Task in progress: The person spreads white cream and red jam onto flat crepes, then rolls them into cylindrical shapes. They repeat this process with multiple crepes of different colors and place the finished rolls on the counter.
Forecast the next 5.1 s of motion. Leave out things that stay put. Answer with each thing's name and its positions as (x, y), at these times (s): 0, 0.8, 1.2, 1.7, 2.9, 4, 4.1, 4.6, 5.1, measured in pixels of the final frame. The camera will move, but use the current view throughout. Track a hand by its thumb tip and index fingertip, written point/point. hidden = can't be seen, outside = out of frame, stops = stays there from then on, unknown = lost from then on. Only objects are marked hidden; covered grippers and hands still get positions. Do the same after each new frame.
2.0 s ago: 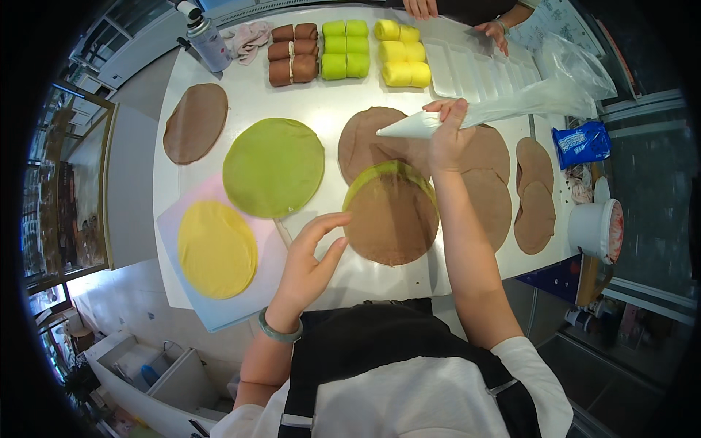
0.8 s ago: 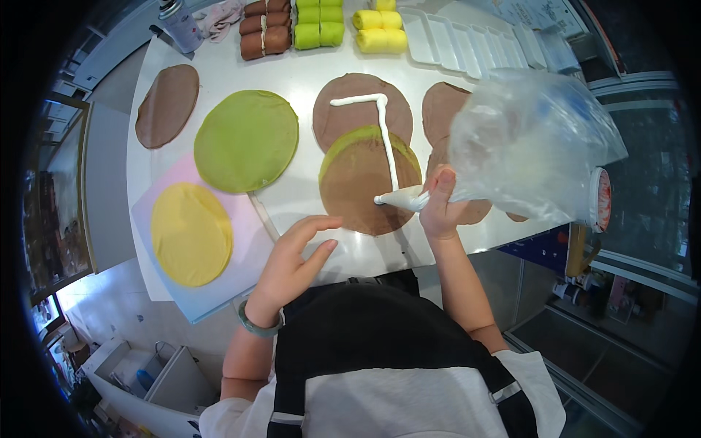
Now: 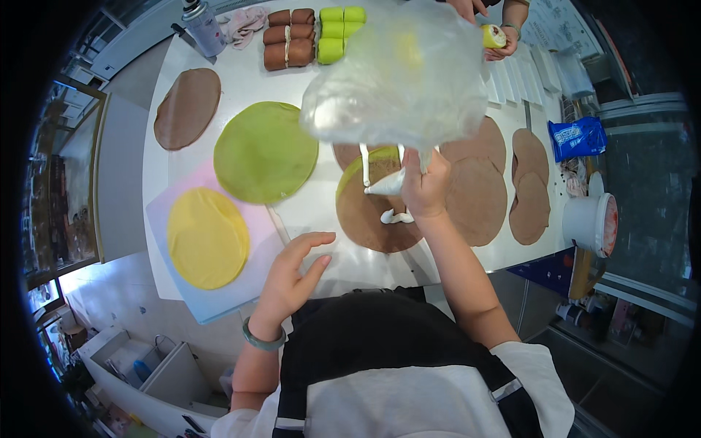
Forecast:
clear plastic piping bag: (392, 104) (448, 153) (406, 106) (470, 90) (343, 58) outside outside outside (342, 421)
left hand: (325, 259)/(330, 239) (554, 85)/(482, 164) outside/(438, 33) (295, 95)/(305, 56) (295, 173)/(293, 120) outside outside outside (332, 437)/outside
right hand: (404, 148)/(401, 148) (417, 168)/(379, 174) (377, 161)/(346, 173) (430, 87)/(410, 106) (342, 141)/(349, 142) outside outside (345, 435)/(344, 424) (327, 404)/(330, 413)

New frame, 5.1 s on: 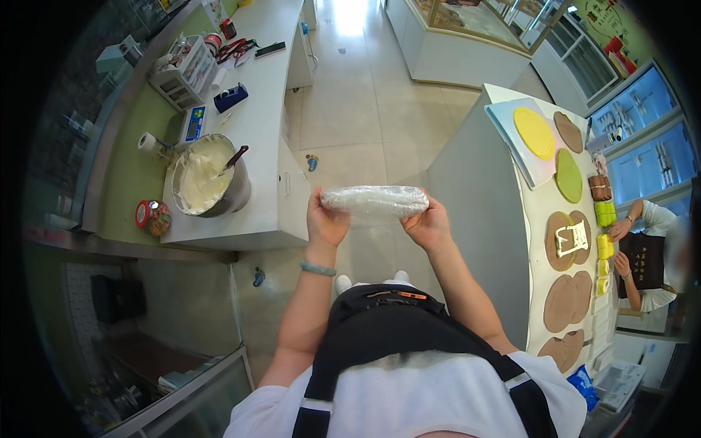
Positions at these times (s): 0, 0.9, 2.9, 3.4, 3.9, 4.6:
clear plastic piping bag: (375, 201) (440, 214) (363, 189) (300, 195) (199, 285) (187, 256)
metal spatula with dark handle: (231, 162) (231, 162) (231, 162) (231, 162) (231, 162) (231, 180)
left hand: (318, 187)/(326, 189) (436, 223)/(440, 191) (336, 195)/(349, 161) (306, 176)/(295, 150) (191, 259)/(178, 252) (191, 232)/(181, 227)
right hand: (423, 188)/(411, 187) (421, 171)/(406, 166) (369, 162)/(355, 156) (345, 292)/(334, 290) (251, 160)/(242, 143) (242, 170)/(248, 166)

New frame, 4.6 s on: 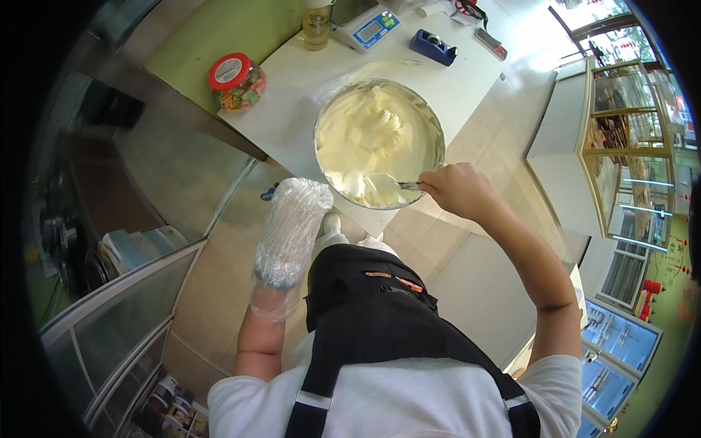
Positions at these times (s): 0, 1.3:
clear plastic piping bag: (290, 233) (333, 202)
metal spatula with dark handle: (407, 185) (449, 162)
left hand: (321, 210)/(301, 176) (377, 178)/(338, 134)
right hand: (426, 187)/(431, 186) (492, 189)/(473, 161)

